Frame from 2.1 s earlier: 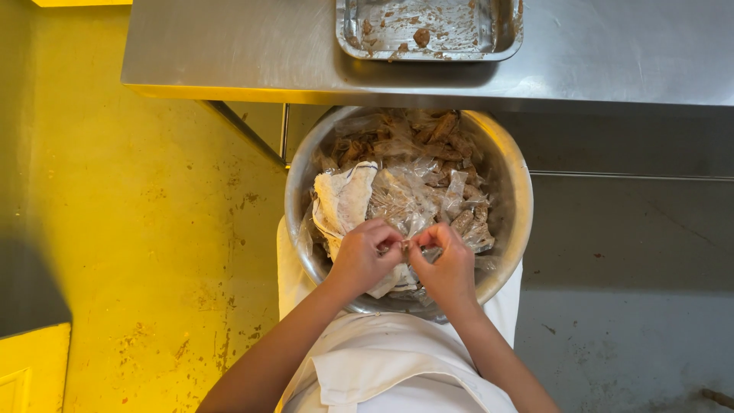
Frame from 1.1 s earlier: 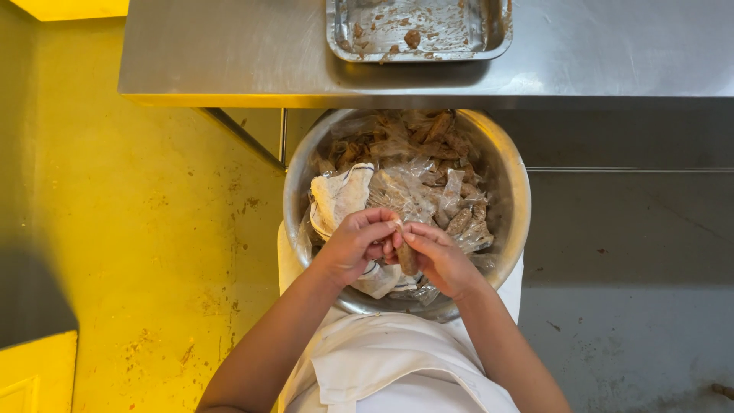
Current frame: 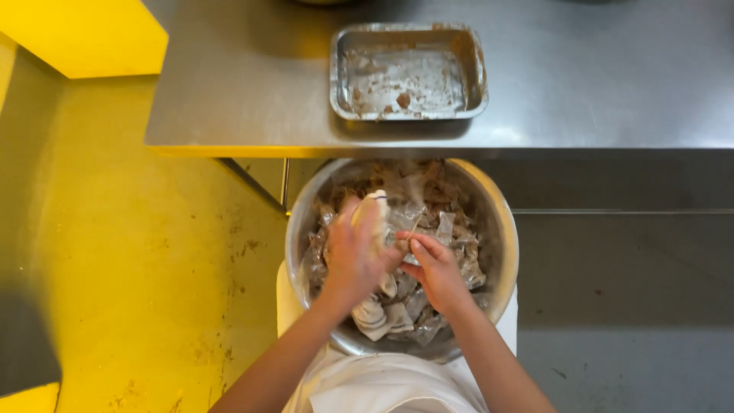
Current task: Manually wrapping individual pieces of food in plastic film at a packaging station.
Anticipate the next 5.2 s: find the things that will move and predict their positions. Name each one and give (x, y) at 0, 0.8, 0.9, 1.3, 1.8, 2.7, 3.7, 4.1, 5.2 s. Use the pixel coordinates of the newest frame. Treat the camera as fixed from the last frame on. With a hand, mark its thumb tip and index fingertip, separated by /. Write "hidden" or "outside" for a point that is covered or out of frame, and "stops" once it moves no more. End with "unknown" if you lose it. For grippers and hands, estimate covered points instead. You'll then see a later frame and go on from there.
brown food roll in clear film: hidden (458, 235) (448, 237) (409, 282) (425, 277) (502, 284) (431, 274) (428, 292) (407, 292)
left hand: (394, 249)/(383, 208) (447, 244)/(454, 243) (447, 230)/(456, 227) (378, 185)/(392, 205) (407, 272)/(413, 257) (388, 190)/(387, 151) (430, 273)/(432, 258) (423, 290)/(426, 291) (400, 254)/(400, 251)
right hand: (412, 240)/(402, 233) (468, 223)/(454, 219) (455, 224)/(441, 216) (413, 252)/(406, 265) (416, 262)/(412, 271) (492, 273)/(480, 276) (433, 262)/(427, 261) (431, 284)/(426, 274) (415, 272)/(403, 272)

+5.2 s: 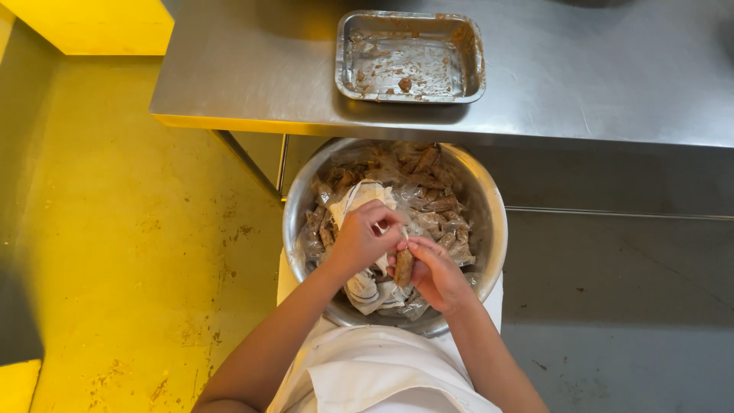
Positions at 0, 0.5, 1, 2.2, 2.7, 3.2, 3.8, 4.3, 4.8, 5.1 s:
stained white cloth with dark trim: (364, 247) (388, 254) (355, 229) stops
brown food roll in clear film: (403, 265) (394, 266) (405, 240) hidden hidden hidden hidden hidden hidden hidden
brown food roll in clear film: hidden hidden hidden (421, 261) (424, 257) (437, 263) (497, 255) (410, 214) (400, 234) (409, 252)
left hand: (398, 229)/(398, 227) (391, 241)/(389, 249) (409, 248)/(404, 211) (410, 152)/(407, 180) (406, 205)/(421, 201) (428, 259)/(427, 249) (376, 96)/(394, 76) (407, 209)/(410, 200) (405, 209)/(406, 207) (403, 244)/(405, 241)
right hand: (411, 246)/(400, 246) (390, 257)/(384, 262) (419, 230)/(408, 227) (428, 233)/(421, 242) (423, 236)/(412, 237) (433, 253)/(424, 256) (504, 233)/(488, 243) (409, 209)/(406, 212) (404, 221)/(402, 216) (409, 244)/(405, 240)

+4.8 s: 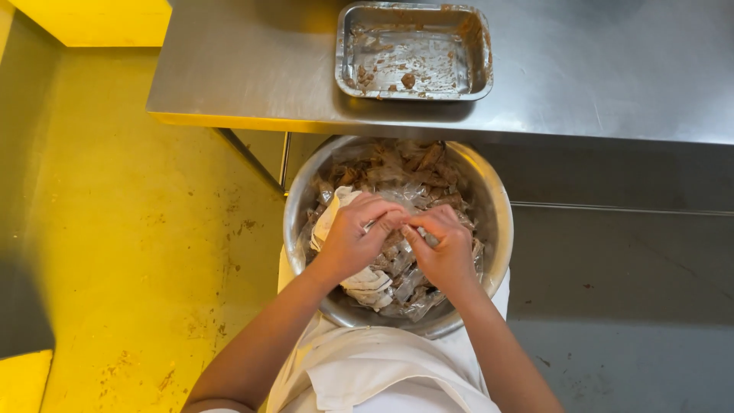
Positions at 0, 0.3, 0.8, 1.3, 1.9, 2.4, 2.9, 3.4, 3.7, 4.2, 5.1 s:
stained white cloth with dark trim: (350, 258) (350, 258) (350, 258) (350, 258) (396, 274) (368, 241) stops
brown food roll in clear film: (399, 237) (408, 255) (399, 254) (406, 265) (409, 264) (413, 239) hidden hidden hidden hidden hidden
brown food roll in clear film: hidden hidden hidden hidden hidden hidden hidden hidden (408, 275) (410, 250) (425, 261)
left hand: (404, 212)/(406, 210) (403, 246)/(405, 244) (399, 254)/(398, 249) (400, 250)/(404, 251) (393, 243)/(393, 248) (417, 253)/(421, 215) (437, 226)/(456, 178) (441, 228)/(446, 226) (408, 250)/(410, 244) (416, 214)/(426, 226) (413, 245)/(429, 223)
right hand: (404, 224)/(402, 218) (408, 246)/(405, 241) (398, 251)/(403, 242) (400, 264)/(387, 257) (403, 255)/(393, 257) (425, 235)/(412, 228) (468, 269)/(464, 263) (472, 230)/(461, 226) (419, 273)/(431, 266) (412, 229)/(405, 229) (420, 238)/(410, 247)

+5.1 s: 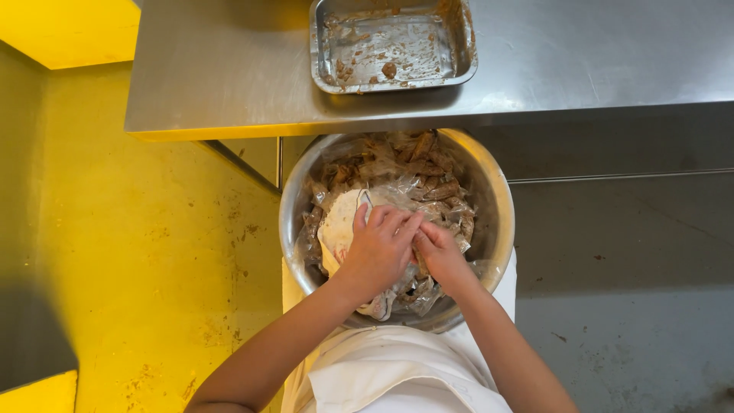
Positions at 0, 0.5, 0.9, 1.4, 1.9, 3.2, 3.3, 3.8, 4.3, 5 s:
stained white cloth with dark trim: (343, 235) (343, 235) (343, 235) (343, 235) (343, 235) (343, 235) (343, 235) (343, 235) (363, 265) (356, 276)
brown food roll in clear film: (421, 255) (455, 247) (490, 253) (421, 200) (415, 255) (407, 270) (404, 272) (396, 268) (399, 259) hidden
left hand: (406, 241)/(419, 217) (433, 231)/(431, 220) (376, 117)/(400, 66) (424, 217)/(435, 244) (412, 218)/(410, 240) (401, 264)/(403, 258) (399, 262)/(401, 259) (369, 211)/(370, 205) (385, 230)/(390, 246) (392, 192)/(403, 172)
right hand: (414, 231)/(405, 242) (456, 238)/(447, 247) (489, 237)/(476, 241) (448, 192)/(442, 197) (432, 223)/(427, 234) (404, 263)/(408, 257) (404, 265)/(403, 264) (400, 245)/(389, 249) (390, 256)/(388, 265) (467, 263)/(479, 249)

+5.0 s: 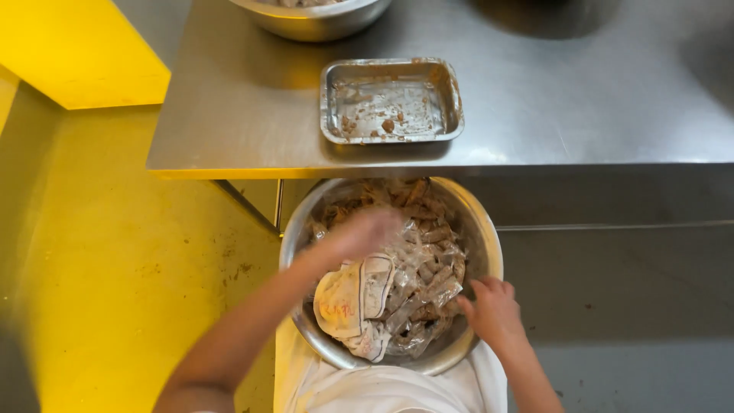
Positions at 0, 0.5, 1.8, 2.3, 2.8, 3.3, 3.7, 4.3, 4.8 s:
brown food roll in clear film: hidden (459, 293) (401, 299) (413, 286) (413, 256) (404, 289) (399, 292) (408, 290) (391, 313)
left hand: (390, 229)/(400, 212) (459, 303)/(460, 300) (378, 223)/(386, 245) (386, 226)/(373, 207) (428, 283)/(432, 300) (401, 260)/(400, 275) (387, 252)/(396, 243) (405, 283)/(406, 282) (388, 302)/(390, 299)
right hand: (459, 301)/(469, 288) (474, 283)/(468, 274) (405, 275)/(400, 286) (419, 262)/(412, 271) (429, 250)/(427, 253) (423, 266)/(420, 275) (419, 274)/(416, 276) (413, 280)/(410, 272) (393, 304)/(392, 303)

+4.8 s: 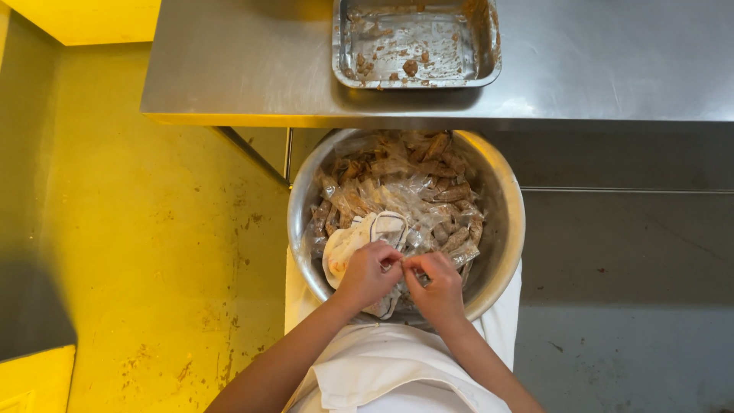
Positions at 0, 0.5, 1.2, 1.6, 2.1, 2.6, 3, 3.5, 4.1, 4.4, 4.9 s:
stained white cloth with dark trim: (359, 252) (359, 252) (384, 264) (372, 264) stops
brown food roll in clear film: (404, 274) (416, 267) (397, 275) (424, 239) hidden hidden hidden hidden hidden hidden hidden
brown food roll in clear film: hidden hidden hidden hidden hidden hidden (471, 251) (435, 278) (439, 251) (446, 248) (445, 250)
left hand: (401, 263)/(403, 260) (407, 231)/(412, 222) (381, 241)/(387, 252) (425, 252)/(424, 209) (432, 190)/(441, 166) (418, 252)/(426, 238) (436, 257)/(445, 232) (414, 178)/(422, 202) (416, 212)/(393, 184) (449, 226)/(458, 235) (432, 230)/(447, 211)
right hand: (407, 264)/(406, 264) (419, 242)/(408, 246) (392, 263)/(387, 272) (434, 233)/(424, 226) (489, 260)/(474, 246) (475, 258)/(472, 251) (476, 225)/(466, 233) (443, 247)/(436, 257) (438, 231)/(424, 243) (440, 237)/(430, 233) (436, 232)/(422, 231)

